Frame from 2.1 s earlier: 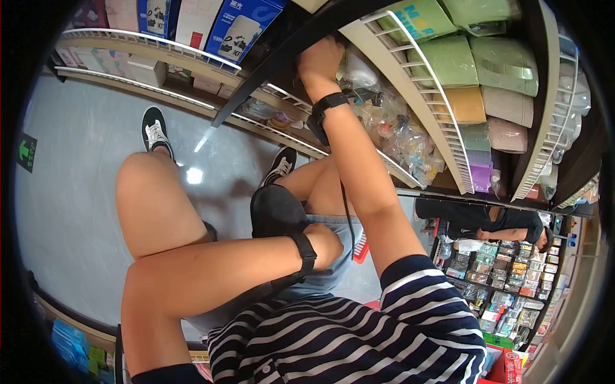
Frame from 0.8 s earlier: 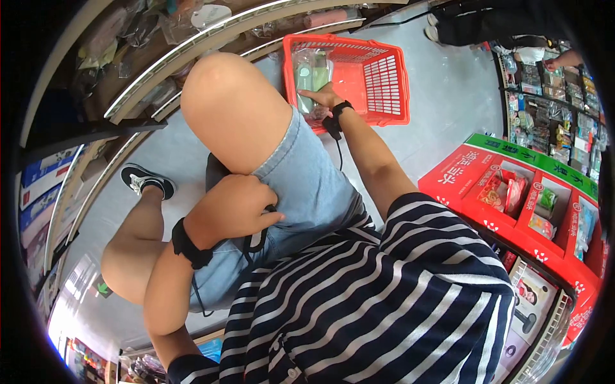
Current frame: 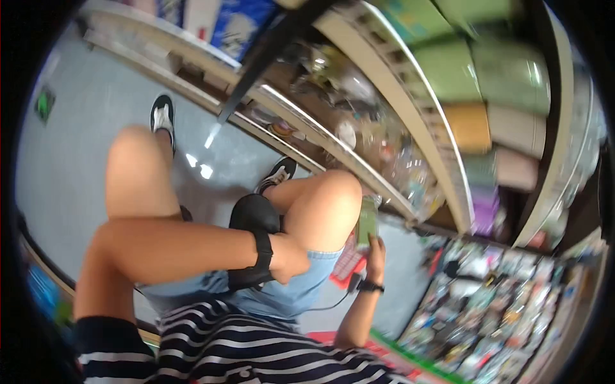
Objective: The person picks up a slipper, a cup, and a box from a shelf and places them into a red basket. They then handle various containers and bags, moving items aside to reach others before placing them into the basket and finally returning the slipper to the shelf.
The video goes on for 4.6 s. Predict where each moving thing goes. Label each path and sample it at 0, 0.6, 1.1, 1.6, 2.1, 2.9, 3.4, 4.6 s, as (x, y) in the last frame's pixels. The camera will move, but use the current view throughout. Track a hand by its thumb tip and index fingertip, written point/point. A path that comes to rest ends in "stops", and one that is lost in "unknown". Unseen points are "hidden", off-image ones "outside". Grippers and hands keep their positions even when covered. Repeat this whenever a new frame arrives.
black fabric pouch: (254, 223) (264, 218) (259, 213) (258, 214) (256, 215) (251, 224) (282, 229) (258, 219)
wrapped light green toothbrush case: (366, 222) (341, 109) hidden hidden hidden hidden hidden hidden
left hand: (283, 282)/(284, 269) (289, 272)/(296, 269) (284, 273)/(295, 269) (288, 275)/(301, 271) (286, 274)/(293, 272) (285, 280)/(283, 266) (295, 287)/(286, 273) (288, 280)/(295, 278)
right hand: (375, 236)/(370, 231) (368, 126)/(369, 103) (312, 42)/(315, 31) (296, 46)/(311, 34) (307, 51)/(318, 34) (330, 217)/(343, 214) (310, 217)/(312, 220) (348, 239)/(345, 236)

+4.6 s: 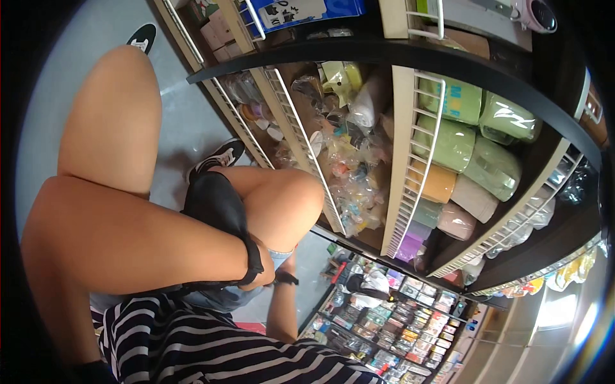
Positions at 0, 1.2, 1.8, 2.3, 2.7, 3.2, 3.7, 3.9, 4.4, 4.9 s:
black fabric pouch: (215, 206) (218, 202) (213, 205) (208, 204) (209, 204) (207, 209) (228, 223) (233, 222) (231, 228) (220, 218)
wrapped white toothbrush case: (276, 219) (276, 219) (276, 219) (276, 219) (276, 219) (276, 219) (276, 219) (272, 216) (281, 216) (286, 207)
left hand: (241, 277)/(245, 275) (232, 268)/(240, 264) (230, 268)/(236, 261) (234, 268)/(237, 265) (235, 268)/(239, 264) (222, 269)/(221, 256) (229, 279)/(222, 266) (236, 281)/(228, 268) (238, 281)/(230, 269) (232, 282)/(227, 272)
right hand: (284, 240)/(279, 235) (326, 164)/(380, 142) (359, 61)/(374, 73) (354, 47)/(366, 42) (355, 52)/(366, 48) (335, 208)/(335, 201) (242, 203)/(236, 211) (246, 207)/(240, 213) (257, 209)/(242, 207) (257, 206)/(243, 204)

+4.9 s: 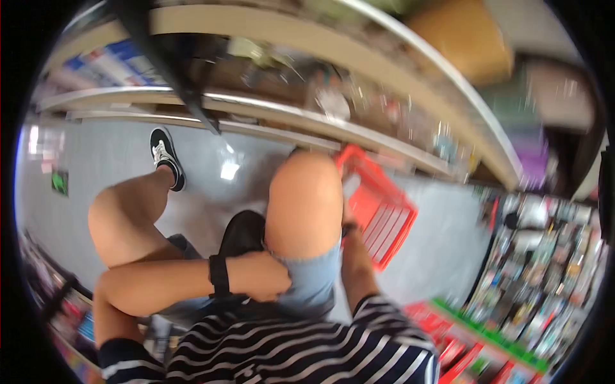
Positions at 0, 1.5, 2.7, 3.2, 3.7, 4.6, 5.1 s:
black fabric pouch: (243, 240) (216, 241) (214, 244) (217, 245) (217, 246) (225, 243) (226, 239)
wrapped white toothbrush case: (351, 185) (223, 106) (211, 66) (209, 66) (217, 66) (306, 94) (241, 65)
wrapped sage green toothbrush case: hidden (223, 78) (208, 90) (205, 89) (217, 91) stops
left hand: (272, 295)/(269, 286) (249, 293)/(257, 290) (247, 295)/(249, 290) (251, 300)/(252, 289) (251, 301)/(251, 289) (263, 292)/(279, 282) (348, 114)/(336, 91)
right hand: (342, 194)/(329, 199) (253, 129)/(230, 67) (214, 85)/(203, 64) (219, 96)/(200, 75) (242, 87)/(224, 62) (320, 76)/(312, 62) (227, 65)/(255, 28)

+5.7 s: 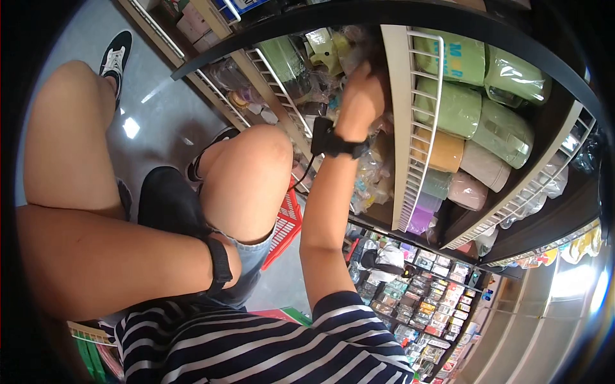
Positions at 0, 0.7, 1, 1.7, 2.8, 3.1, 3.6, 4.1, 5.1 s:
black fabric pouch: (173, 205) (171, 204) (171, 205) (172, 205) (170, 206) (170, 206) (174, 208) (175, 208) (218, 272)
wrapped sage green toothbrush case: (283, 61) (280, 58) (280, 58) (304, 117) (373, 169) (365, 153) (374, 167) hidden hidden
left hand: (334, 144)/(338, 137) (221, 266)/(224, 262) (212, 269)/(214, 266) (207, 277)/(206, 273) (202, 274)/(200, 268) (202, 274)/(201, 270) (205, 274)/(204, 272) (208, 276)/(205, 269) (235, 285)/(224, 277)
right hand: (357, 75)/(368, 71) (278, 83)/(299, 51) (293, 73)/(302, 64) (320, 144)/(322, 143) (374, 181)/(381, 160) (359, 154)/(384, 155) (376, 173)/(378, 167) (381, 139)/(388, 140) (239, 171)/(229, 175)

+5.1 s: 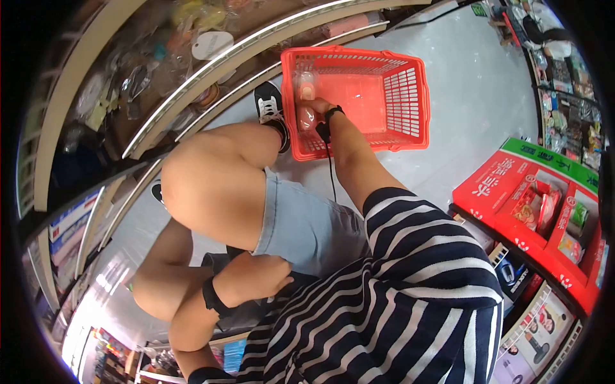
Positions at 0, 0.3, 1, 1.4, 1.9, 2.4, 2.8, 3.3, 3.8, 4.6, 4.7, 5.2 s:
black fabric pouch: (252, 288) (252, 287) (248, 224) (275, 192) (267, 202) (258, 213) (251, 219) (244, 225) (244, 226) (260, 265) (267, 279) (278, 301)
wrapped orange and olive toothbrush cases: (306, 99) (303, 106) (373, 65) outside outside outside outside outside hidden hidden hidden hidden
left hand: (290, 278)/(277, 276) (296, 286)/(286, 279) (305, 265)/(310, 257) (342, 234)/(343, 228) (330, 246)/(332, 238) (317, 258)/(322, 248) (309, 264)/(315, 253) (301, 265)/(304, 258) (300, 267)/(305, 259) (302, 270)/(298, 257) (305, 279)/(299, 268) (296, 276)/(295, 265)
right hand: (298, 102)/(304, 108) (299, 108)/(302, 113) (382, 90)/(371, 75) (369, 14)/outside outside outside outside outside outside (311, 14)/outside (338, 60)/(350, 30) (438, 164)/(433, 172)

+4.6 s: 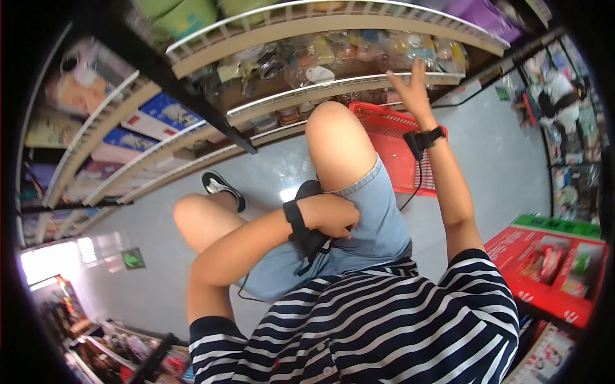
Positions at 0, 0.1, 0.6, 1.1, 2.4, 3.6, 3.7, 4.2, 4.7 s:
black fabric pouch: (311, 226) (318, 232) (338, 223) (333, 150) (293, 130) (297, 121) (299, 120) (290, 125) (291, 126)
red shopping basket: (396, 149) (396, 149) (408, 158) (413, 148) stops
left hand: (346, 236)/(344, 228) (349, 238)/(345, 232) (356, 208)/(355, 205) (350, 97)/(354, 97) (291, 109)/(298, 104) (282, 111)/(282, 111) (284, 112)/(284, 112) (281, 115)/(280, 115) (285, 115)/(281, 115)
right hand: (389, 74)/(417, 57) (398, 101)/(406, 88) (452, 201)/(448, 210) (517, 163)/(512, 170) (289, 104)/(287, 99) (304, 105)/(306, 105) (305, 106)/(306, 107) (304, 112)/(301, 113) (307, 112)/(304, 113)

